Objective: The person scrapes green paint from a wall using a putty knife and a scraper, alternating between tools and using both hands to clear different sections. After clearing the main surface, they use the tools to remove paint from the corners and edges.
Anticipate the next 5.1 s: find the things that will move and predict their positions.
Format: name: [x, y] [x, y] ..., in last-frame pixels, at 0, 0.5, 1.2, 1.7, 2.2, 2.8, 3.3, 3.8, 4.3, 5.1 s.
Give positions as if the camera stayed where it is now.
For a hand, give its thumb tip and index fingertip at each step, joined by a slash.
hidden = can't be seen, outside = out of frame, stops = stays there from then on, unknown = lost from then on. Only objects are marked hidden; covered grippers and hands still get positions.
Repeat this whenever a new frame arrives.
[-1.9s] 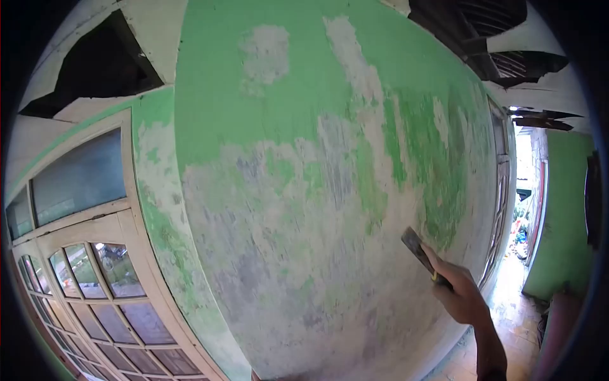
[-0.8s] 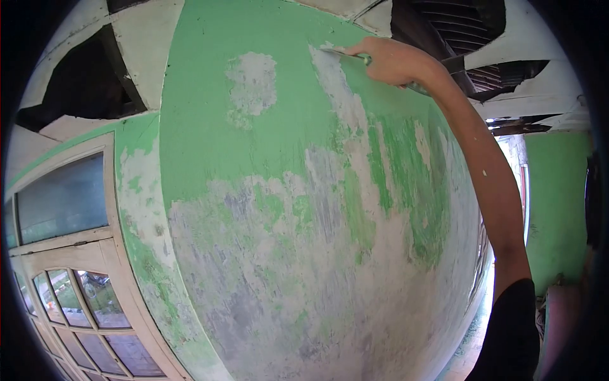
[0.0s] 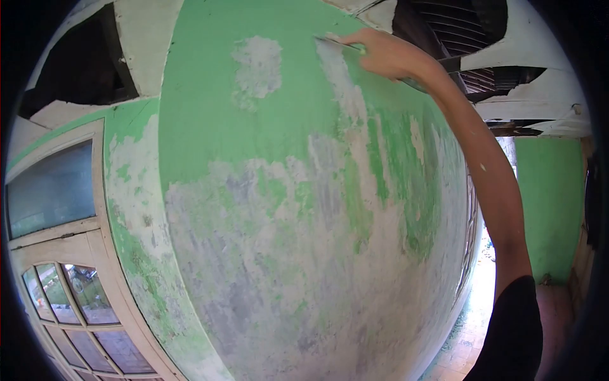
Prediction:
putty knife with dark green handle: hidden [366, 45] [367, 40] [364, 29] [373, 44] [383, 69] [378, 57] [383, 68] [389, 73] [389, 93]

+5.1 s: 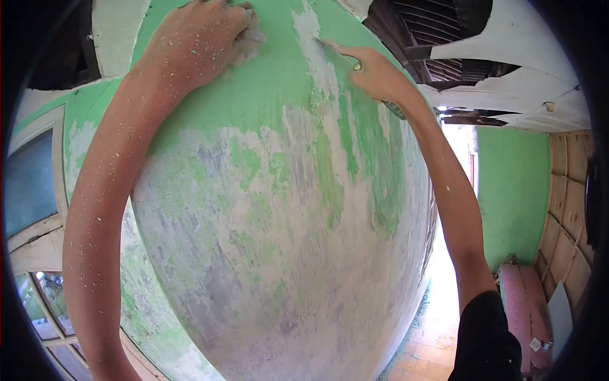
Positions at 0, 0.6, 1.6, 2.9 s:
putty knife with dark green handle: [364, 71] [360, 59] [365, 56] [362, 34]
right hand: [362, 90]/[336, 62] [357, 68]/[327, 41] [360, 57]/[329, 32] [357, 36]/[328, 16]

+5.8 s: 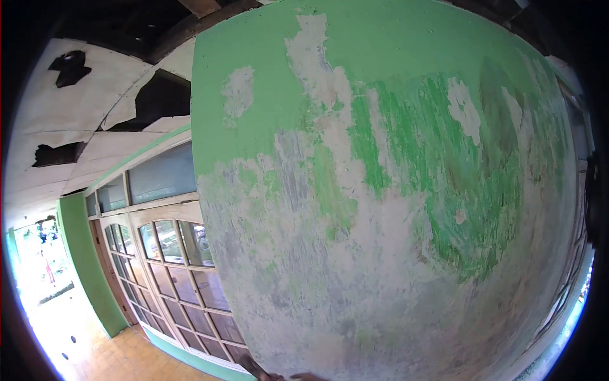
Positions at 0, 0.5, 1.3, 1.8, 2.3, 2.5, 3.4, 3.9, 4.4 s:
putty knife with dark green handle: [257, 370] [269, 86] [276, 51] [269, 35] [273, 59] [267, 52] [276, 58] [268, 49] [277, 32]
thin flat scraper: hidden [389, 46] [387, 53] [390, 56] [391, 56] [391, 55] [397, 55] [399, 50] [404, 52]
left hand: [255, 368]/[269, 370] [291, 76]/[271, 50] [318, 44]/[298, 36] [309, 43]/[289, 35] [310, 46]/[290, 44] [309, 44]/[292, 37] [311, 47]/[290, 43] [306, 44]/[280, 43] [311, 20]/[287, 27]
right hand: outside [402, 62]/[386, 34] [404, 65]/[388, 44] [403, 67]/[387, 49] [403, 66]/[388, 47] [404, 66]/[390, 47] [409, 66]/[396, 47] [413, 61]/[399, 42] [417, 63]/[407, 45]

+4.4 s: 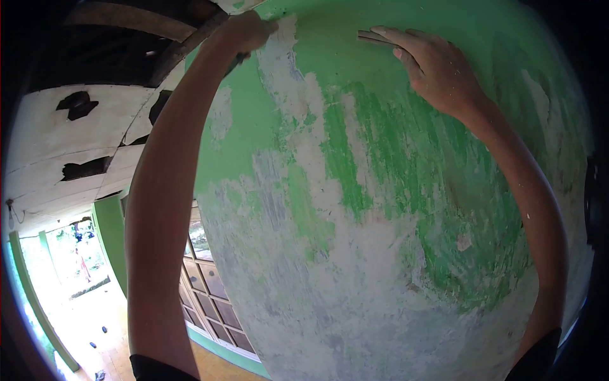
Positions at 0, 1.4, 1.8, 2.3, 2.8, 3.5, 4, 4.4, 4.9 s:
putty knife with dark green handle: [250, 44] [243, 30] [239, 35] [275, 50] [266, 41] [262, 54] [278, 104] [268, 81] [275, 70]
thin flat scraper: [383, 39] [388, 41] [393, 41] [397, 42] [413, 33] [430, 40] [432, 42] [437, 47] [429, 37]
left hand: [280, 23]/[261, 35] [268, 21]/[244, 29] [265, 33]/[240, 38] [320, 25]/[294, 32] [311, 35]/[283, 41] [315, 42]/[286, 49] [323, 80]/[289, 80] [311, 62]/[281, 73] [316, 42]/[282, 58]
right hand: [402, 50]/[384, 30] [406, 54]/[389, 34] [412, 54]/[395, 33] [414, 54]/[398, 32] [417, 43]/[407, 20] [422, 39]/[411, 15] [421, 39]/[413, 19] [423, 38]/[415, 18] [426, 37]/[418, 16]

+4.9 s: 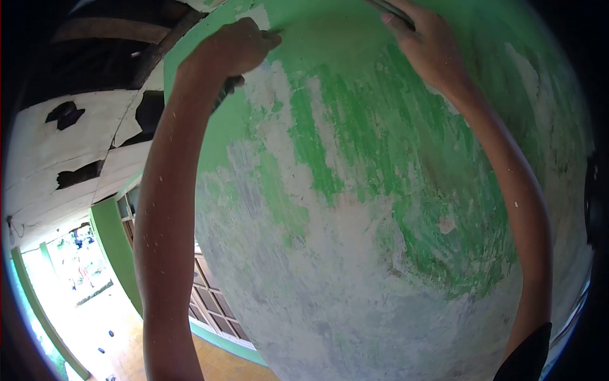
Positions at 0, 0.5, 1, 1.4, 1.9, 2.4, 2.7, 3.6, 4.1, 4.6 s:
putty knife with dark green handle: [243, 62] [242, 36] [234, 20] [250, 23] [305, 361] [289, 377] [273, 367] [297, 357] [297, 250] [312, 317]
thin flat scraper: [395, 12] [399, 3] [401, 1] [412, 13] [423, 280] outside [284, 374] [220, 330] [239, 338] [242, 340]
left hand: [281, 30]/[249, 50] [282, 21]/[248, 39] [282, 13]/[244, 33] [268, 13]/[253, 17] [325, 368]/[334, 356] [301, 372]/[315, 378] [278, 358]/[294, 364] [209, 322]/[222, 317] [248, 338]/[249, 327] [253, 339]/[252, 341]
right hand: [390, 13]/outside [400, 6]/outside [408, 15]/[399, 2] [404, 13]/outside [419, 293]/[412, 260] outside outside/[291, 368] [283, 367]/[293, 351] [302, 280]/[291, 219] [321, 331]/[313, 279]

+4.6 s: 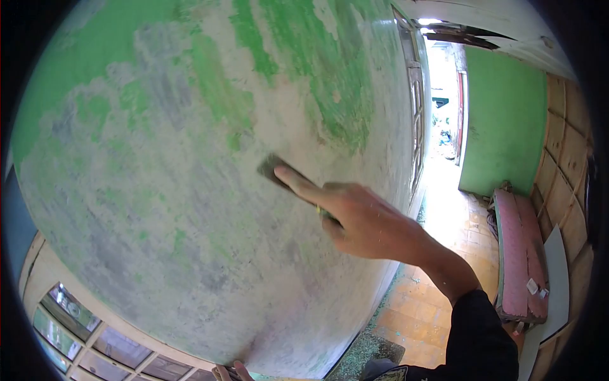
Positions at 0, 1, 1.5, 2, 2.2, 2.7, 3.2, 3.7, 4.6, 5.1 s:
putty knife with dark green handle: [318, 204] [360, 150] [361, 158] [362, 166] [362, 168] [364, 180] [359, 173] [358, 161] [337, 307] [354, 306]
left hand: [238, 360]/[237, 366] [226, 360]/[227, 372] unknown
right hand: [334, 208]/[292, 164] [364, 159]/[340, 125] unknown

